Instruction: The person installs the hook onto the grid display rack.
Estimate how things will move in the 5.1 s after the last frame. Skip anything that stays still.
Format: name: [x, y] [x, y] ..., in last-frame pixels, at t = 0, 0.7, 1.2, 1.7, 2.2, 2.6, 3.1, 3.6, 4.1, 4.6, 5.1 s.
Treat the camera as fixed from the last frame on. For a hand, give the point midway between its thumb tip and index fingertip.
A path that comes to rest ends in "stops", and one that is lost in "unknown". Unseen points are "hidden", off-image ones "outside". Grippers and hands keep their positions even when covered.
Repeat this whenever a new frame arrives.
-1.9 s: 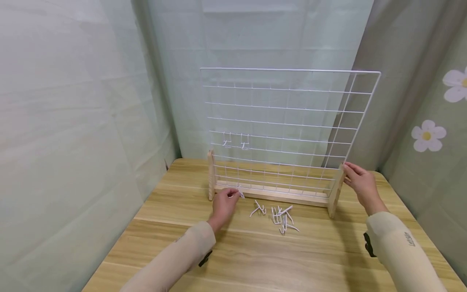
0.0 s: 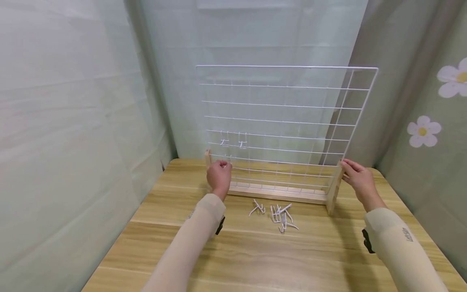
left hand: [221, 164] [220, 169] [225, 180] [235, 195] [243, 204] [246, 206] [248, 206] stops

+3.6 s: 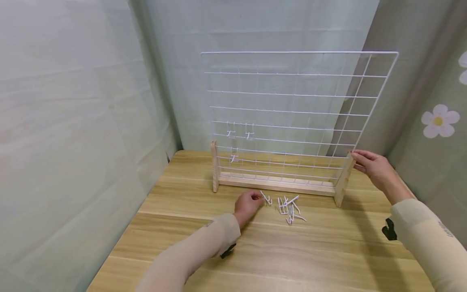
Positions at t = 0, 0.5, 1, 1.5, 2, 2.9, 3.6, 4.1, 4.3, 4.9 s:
white metal hook: [265, 198] [265, 198] [265, 198] [265, 198] [264, 197] [260, 190] [255, 181] [253, 172] [251, 168] [249, 159]
left hand: [256, 200] [257, 201] [257, 201] [257, 201] [255, 199] [252, 192] [249, 183] [245, 174] [243, 171] [241, 163]

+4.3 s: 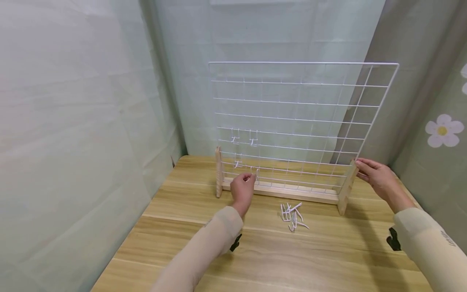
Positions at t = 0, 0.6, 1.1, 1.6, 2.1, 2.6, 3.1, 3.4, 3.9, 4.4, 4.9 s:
white metal hook: [255, 173] [253, 164] [253, 160] [254, 160] [254, 161] [254, 164] stops
left hand: [246, 176] [244, 168] [245, 163] [246, 163] [247, 164] [248, 170] [244, 178] [241, 181] [230, 186] [215, 182] [204, 157]

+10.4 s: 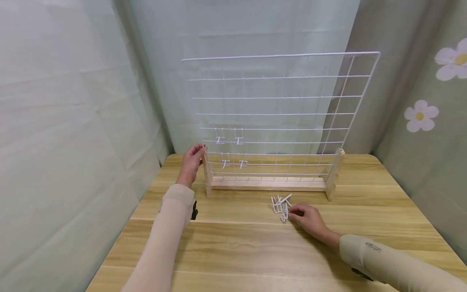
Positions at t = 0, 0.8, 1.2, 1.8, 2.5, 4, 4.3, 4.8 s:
white metal hook: [286, 213] [286, 213] [287, 212] [288, 208] [297, 186] [303, 160] [305, 153] [308, 140]
right hand: [281, 214] [280, 216] [281, 214] [283, 209] [292, 189] [295, 164] [297, 158] [300, 144]

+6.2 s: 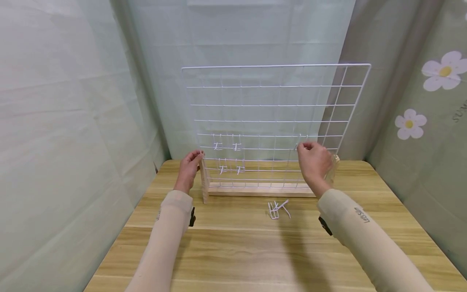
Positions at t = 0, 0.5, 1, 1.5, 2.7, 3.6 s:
right hand: [295, 144] [293, 147] [293, 151] [290, 160] [283, 185] [282, 201]

